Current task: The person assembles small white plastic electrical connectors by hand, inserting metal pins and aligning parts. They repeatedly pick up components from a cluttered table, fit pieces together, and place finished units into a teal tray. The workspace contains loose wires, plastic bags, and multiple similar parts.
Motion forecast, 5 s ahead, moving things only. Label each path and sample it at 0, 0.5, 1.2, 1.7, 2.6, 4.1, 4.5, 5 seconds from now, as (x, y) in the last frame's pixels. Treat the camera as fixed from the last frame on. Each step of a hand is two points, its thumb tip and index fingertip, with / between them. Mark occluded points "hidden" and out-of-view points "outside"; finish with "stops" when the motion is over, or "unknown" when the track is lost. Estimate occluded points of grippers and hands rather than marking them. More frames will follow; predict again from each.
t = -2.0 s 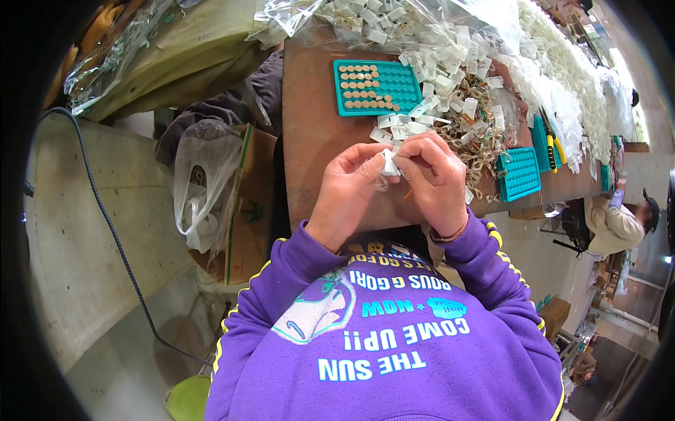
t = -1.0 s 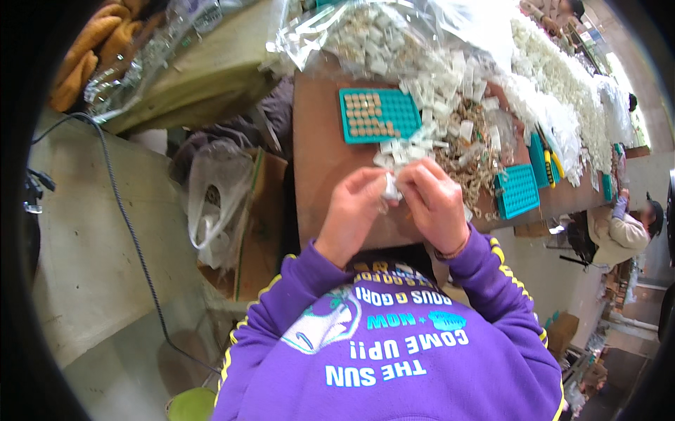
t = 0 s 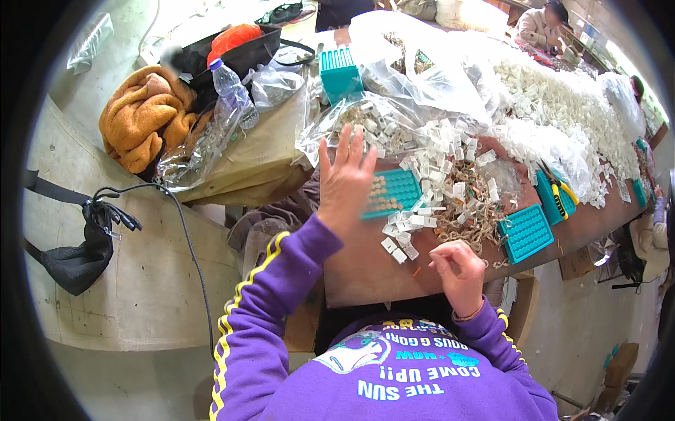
white hinged plastic case: hidden (389, 229) (388, 232) (386, 248) (366, 248) (376, 253) (383, 250) (393, 246)
coiled LED wire with small circuit board: hidden hidden hidden (442, 222) (402, 272) (403, 258) (417, 265) (415, 275)
left hand: (362, 166)/(369, 148) (377, 235)/(378, 227) (387, 236)/(382, 231) (371, 240)/(382, 232) (392, 242)/(394, 237) (398, 247)/(394, 244) (387, 246)/(393, 232) (393, 257)/(389, 243)
right hand: (433, 255)/(436, 251) (428, 253)/(430, 249) (438, 232)/(445, 226) (452, 219)/(443, 212) (416, 244)/(403, 243) (414, 259)/(416, 247) (416, 252)/(412, 247) (411, 253)/(404, 252)

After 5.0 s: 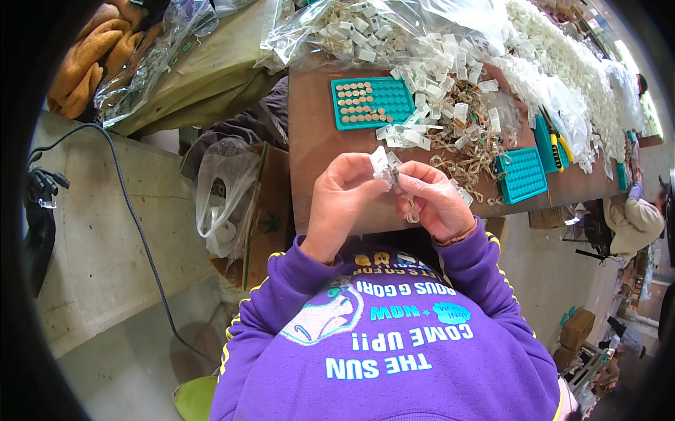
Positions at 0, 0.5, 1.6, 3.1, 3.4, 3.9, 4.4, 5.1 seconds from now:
white hinged plastic case: (381, 166) (384, 168) (404, 188) (373, 161) (353, 137) (355, 141) (361, 139) (365, 137)
coiled LED wire with small circuit board: (408, 204) (405, 215) (414, 242) (384, 210) hidden hidden hidden hidden
silver button battery: (389, 119) (389, 119) (389, 119) (389, 119) (389, 119) hidden hidden (379, 129)
left hand: (382, 181)/(376, 163) (384, 187)/(373, 174) (396, 213)/(388, 196) (363, 166)/(367, 166) (341, 141)/(346, 139) (343, 147)/(348, 147) (350, 147)/(358, 145) (356, 144)/(360, 140)
right hand: (405, 177)/(395, 175) (398, 189)/(394, 188) (409, 215)/(409, 212) (379, 195)/(379, 189) (403, 127)/(403, 119) (390, 115)/(392, 113) (384, 113)/(380, 110) (390, 135)/(389, 128)

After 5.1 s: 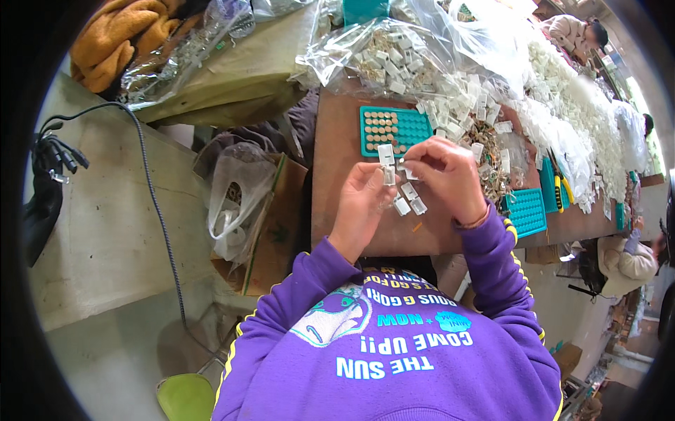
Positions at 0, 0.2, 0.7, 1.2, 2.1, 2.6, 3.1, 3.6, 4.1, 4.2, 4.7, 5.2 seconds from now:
white hinged plastic case: (387, 165) (391, 166) (395, 169) (395, 169) (382, 166) (386, 163) (389, 167) (392, 169) (405, 202) (399, 203) (397, 204) (387, 188)
coiled LED wire with small circuit board: hidden hidden hidden hidden hidden hidden hidden hidden (400, 239) (390, 237) (390, 231) (391, 227)
silver button battery: (402, 160) (393, 171) (393, 173) hidden hidden hidden hidden hidden hidden hidden hidden hidden
silver button battery: hidden hidden hidden hidden (398, 147) (394, 160) (388, 173) (391, 177) hidden hidden hidden hidden
left hand: (378, 171)/(382, 168) (382, 172)/(384, 170) (384, 175)/(387, 173) (382, 172)/(386, 173) (371, 168)/(379, 169) (376, 167)/(380, 166) (379, 172)/(383, 171) (383, 175)/(386, 173) (388, 191)/(408, 185) (380, 192)/(401, 185) (382, 196)/(401, 190) (374, 185)/(383, 176)
right hand: (411, 167)/(411, 161) (402, 178)/(402, 172) (405, 179)/(402, 170) (401, 179)/(398, 171) (403, 144)/(405, 138) (399, 167)/(400, 159) (400, 180)/(397, 169) (401, 193)/(397, 177) (408, 201)/(408, 188) (402, 209)/(401, 192) (402, 217)/(400, 197) (470, 183)/(475, 165)

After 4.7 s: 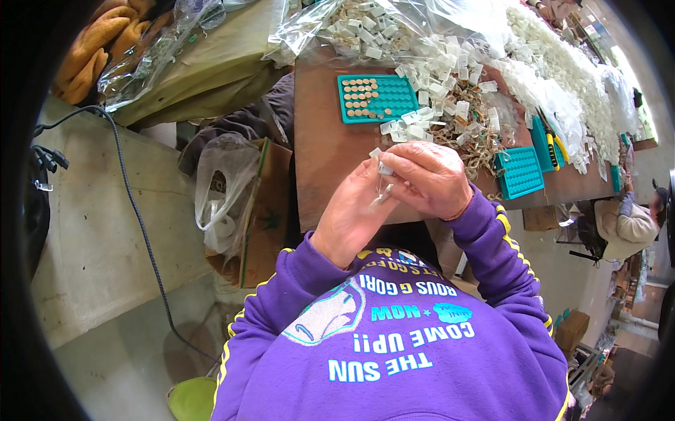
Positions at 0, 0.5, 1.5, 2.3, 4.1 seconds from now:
white hinged plastic case: (385, 167) (372, 153) (371, 159) (365, 156) (392, 163)
left hand: (368, 161)/(388, 152) (359, 150)/(367, 141) (360, 161)/(367, 150) (349, 154)/(361, 145) (382, 154)/(391, 151)
right hand: (391, 180)/(387, 157) (460, 141)/(463, 122) (414, 166)/(411, 159) (415, 160)/(413, 155) (403, 161)/(404, 156)

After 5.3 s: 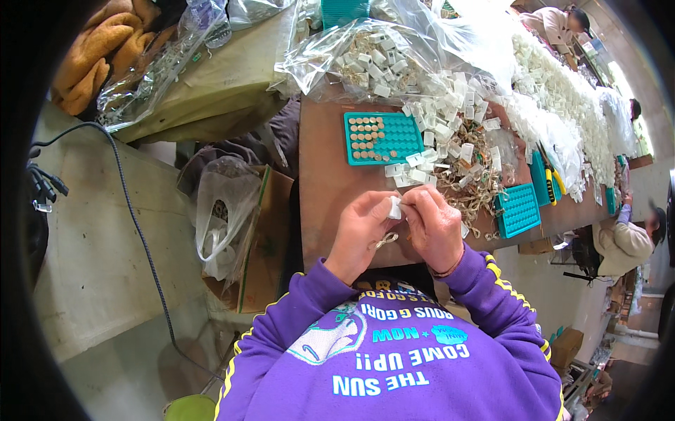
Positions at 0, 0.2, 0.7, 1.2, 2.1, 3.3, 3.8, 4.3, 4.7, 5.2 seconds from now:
white hinged plastic case: hidden hidden hidden hidden (399, 157) (380, 231) (349, 212) (353, 215) (360, 211) (366, 217)
coiled LED wire with small circuit board: hidden hidden hidden hidden hidden (431, 208) (414, 234) (415, 221) (404, 215) (411, 231)
left hand: (384, 200)/(394, 195) (383, 201)/(393, 197) (401, 214)/(401, 204) (387, 135)/(398, 119) (402, 162)/(391, 157) (378, 204)/(395, 191) (378, 200)/(387, 194) (388, 206)/(392, 195) (385, 198)/(397, 195) (400, 211)/(407, 206)
right hand: (407, 204)/(407, 200) (405, 206)/(408, 201) (416, 209)/(423, 202) (447, 225)/(451, 224) (458, 195)/(461, 188) (440, 205)/(428, 209) (421, 236)/(417, 236) (416, 228)/(408, 207) (412, 254)/(411, 246) (414, 228)/(407, 232)

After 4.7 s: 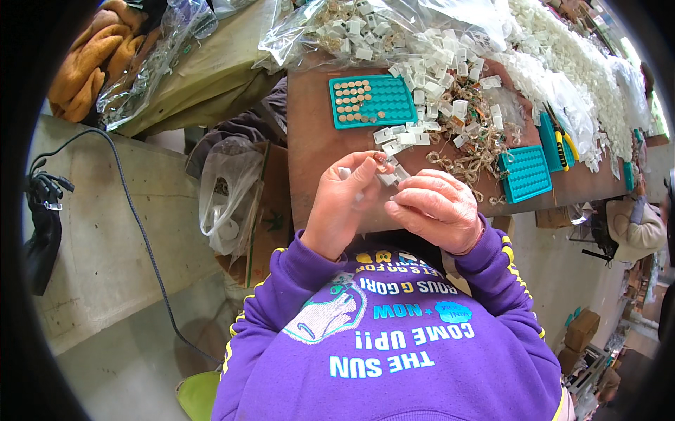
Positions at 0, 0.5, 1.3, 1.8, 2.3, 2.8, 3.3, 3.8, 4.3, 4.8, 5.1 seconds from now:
white hinged plastic case: (345, 174) (348, 179) (367, 184) (375, 166) (382, 161) (397, 186) (381, 170) (375, 168) (355, 137) (351, 132) (350, 133)
coiled LED wire with small circuit board: (389, 175) (398, 192) (402, 193) (409, 204) (404, 208) (395, 240) (396, 218) (399, 220) (371, 180) (356, 169) (355, 169)
silver button battery: (381, 115) (381, 115) (381, 115) (381, 115) (381, 115) (381, 115) (381, 115) (381, 115) (381, 115) (385, 111) (392, 107)
left hand: (369, 159)/(384, 156) (384, 171)/(393, 165) (368, 162)/(376, 151) (380, 170)/(387, 151) (381, 176)/(374, 168) (391, 210)/(384, 194) (382, 185)/(373, 179) (375, 183)/(364, 178) (346, 142)/(351, 142) (341, 139)/(346, 135) (342, 138)/(346, 135)
right hand: (401, 216)/(396, 207) (401, 189)/(395, 193) (404, 173)/(407, 165) (406, 175)/(396, 173) (395, 174)/(389, 173) (401, 205)/(380, 191) (395, 192)/(391, 192) (392, 196)/(397, 197) (403, 148)/(401, 134) (390, 113)/(393, 109) (397, 107)/(398, 107)

